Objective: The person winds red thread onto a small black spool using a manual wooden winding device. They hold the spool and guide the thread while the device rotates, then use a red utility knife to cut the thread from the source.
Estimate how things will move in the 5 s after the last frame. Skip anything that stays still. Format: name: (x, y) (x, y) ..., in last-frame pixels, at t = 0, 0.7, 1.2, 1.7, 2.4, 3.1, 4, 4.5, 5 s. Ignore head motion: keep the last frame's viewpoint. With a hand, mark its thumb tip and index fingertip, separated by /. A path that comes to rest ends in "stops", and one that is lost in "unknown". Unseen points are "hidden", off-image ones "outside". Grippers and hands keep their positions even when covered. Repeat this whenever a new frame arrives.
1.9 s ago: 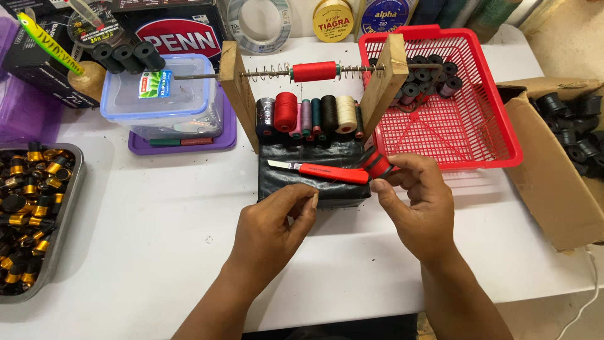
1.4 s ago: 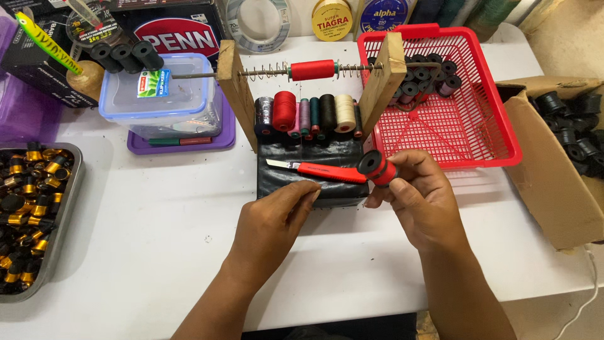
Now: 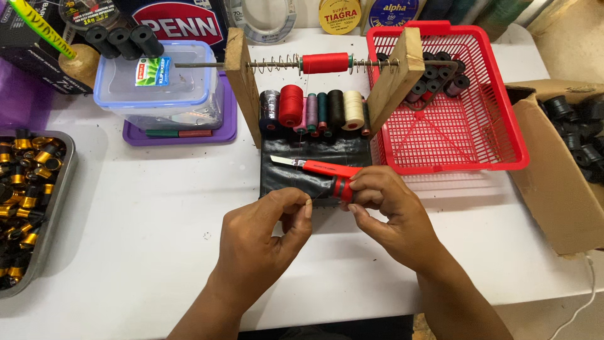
small black spool wound with red thread: (346, 189) (371, 173) (367, 188) (366, 186) (370, 189) (372, 196) (378, 198) (378, 200) (380, 193)
left hand: (304, 207)/(305, 206) (336, 217)/(332, 218) (343, 215)/(349, 180) (345, 218)/(352, 180) (353, 228)/(355, 181) (357, 232)/(360, 188) (364, 239)/(367, 193) stops
right hand: (353, 209)/(350, 189) (377, 194)/(384, 170) (375, 199)/(375, 181) (364, 201)/(360, 173) (360, 198)/(363, 181) (361, 206)/(359, 183) (376, 210)/(372, 185) (372, 211)/(371, 191) (382, 207)/(371, 165)

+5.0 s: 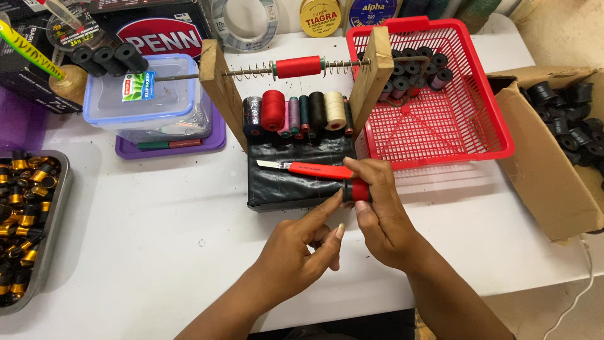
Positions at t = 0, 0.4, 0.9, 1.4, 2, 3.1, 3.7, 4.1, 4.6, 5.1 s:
right hand: (361, 203)/(347, 163) (350, 205)/(342, 172) (349, 203)/(347, 179) (352, 211)/(352, 183) (364, 206)/(359, 191) (355, 200)/(347, 176) (359, 201)/(353, 183) (352, 209)/(345, 171) (347, 203)/(347, 175) (351, 208)/(350, 184)

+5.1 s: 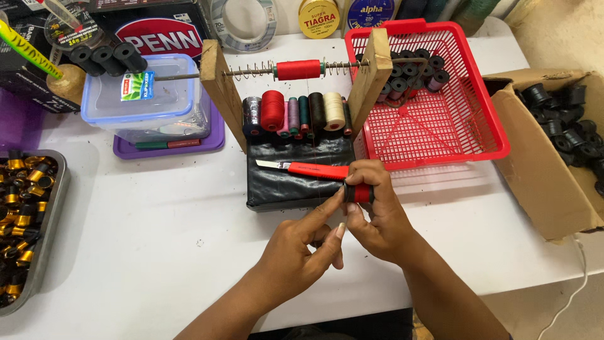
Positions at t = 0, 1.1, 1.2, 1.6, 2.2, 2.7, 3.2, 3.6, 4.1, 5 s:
small black spool wound with red thread: (360, 194) (353, 187) (349, 184) (357, 172) (364, 157) (362, 148) (357, 160) (339, 194) (365, 138) (346, 217)
left hand: (343, 235)/(347, 188) (335, 229)/(339, 182) (331, 225)/(335, 180) (326, 217)/(335, 190) (319, 205)/(321, 203) (313, 200)/(316, 195) (310, 192)/(317, 186) (292, 150)/(296, 148) (325, 199)/(323, 188) (303, 190)/(307, 180)
right hand: (351, 207)/(349, 183) (349, 204)/(355, 179) (348, 200)/(351, 173) (354, 189)/(361, 162) (365, 170)/(376, 148) (367, 163)/(369, 135) (376, 164)/(358, 147) (348, 207)/(342, 179) (367, 153)/(371, 130) (361, 216)/(344, 202)

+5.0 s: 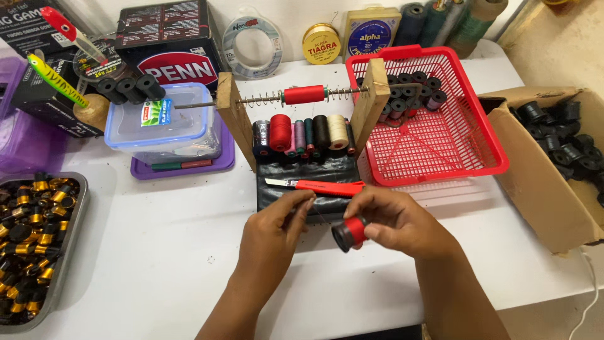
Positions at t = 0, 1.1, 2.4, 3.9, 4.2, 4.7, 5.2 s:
small black spool wound with red thread: (351, 232) (371, 173) (357, 180) (359, 188) (346, 262) (356, 186) (365, 177)
left hand: (310, 207)/(313, 198) (318, 219)/(319, 219) (307, 222)/(310, 215) (319, 220)/(322, 218) (297, 205)/(306, 199) (310, 222)/(312, 226) (317, 222)/(320, 223)
right hand: (365, 231)/(349, 218) (380, 186)/(383, 165) (359, 195)/(366, 174) (367, 203)/(373, 180) (357, 267)/(347, 246) (358, 201)/(365, 179) (366, 194)/(378, 171)

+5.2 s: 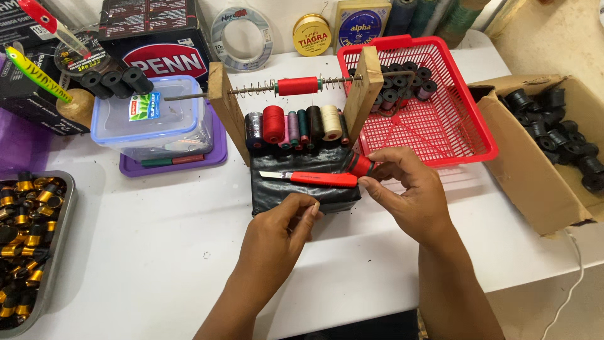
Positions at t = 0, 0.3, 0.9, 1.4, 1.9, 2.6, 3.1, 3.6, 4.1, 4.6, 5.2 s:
small black spool wound with red thread: (360, 165) (361, 168) (367, 157) (372, 155) (357, 163) (378, 154) (380, 150) (374, 153) (368, 156) (381, 151) (385, 153)
left hand: (314, 211)/(316, 213) (316, 210)/(317, 210) (310, 208)/(313, 194) (265, 180)/(269, 168) (330, 165)/(342, 160) (371, 176)/(354, 126) (313, 164)/(317, 175) (351, 152)/(348, 135) (352, 170)/(354, 175) (359, 172)/(359, 172) (355, 175)/(361, 180)
right hand: (361, 183)/(373, 159) (365, 184)/(374, 162) (371, 172)/(376, 149) (375, 171)/(383, 146) (367, 175)/(368, 152) (387, 162)/(388, 143) (389, 160)/(391, 139) (379, 165)/(383, 144) (370, 168)/(375, 147) (393, 151)/(389, 140) (403, 148)/(392, 143)

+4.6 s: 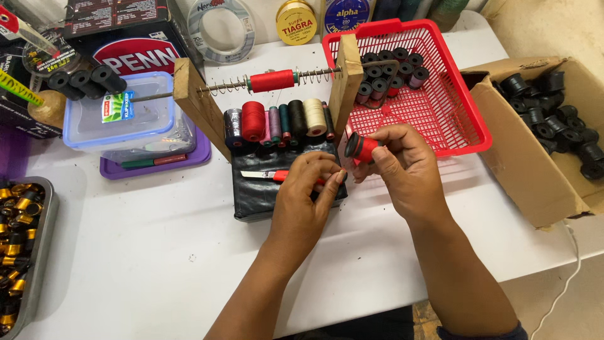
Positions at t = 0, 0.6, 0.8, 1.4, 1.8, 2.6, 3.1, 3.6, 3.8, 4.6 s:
small black spool wound with red thread: (363, 148) (368, 150) (367, 153) (370, 151) (360, 186) (342, 170) (341, 164) (346, 159) stops
left hand: (340, 171)/(340, 172) (336, 175)/(342, 180) (343, 177)/(347, 183) (342, 176)/(343, 183) (330, 173)/(332, 184) (318, 174)/(321, 183) (320, 174)/(324, 179) (324, 173)/(325, 179) (325, 173)/(327, 179) (329, 175)/(330, 181)
right hand: (376, 148)/(372, 136) (386, 145)/(376, 138) (386, 147)/(376, 141) (390, 145)/(378, 140) (372, 181)/(362, 171) (345, 183)/(346, 162) (347, 176)/(348, 158) (348, 179)/(354, 149) (351, 174)/(357, 149) (351, 175)/(356, 144)

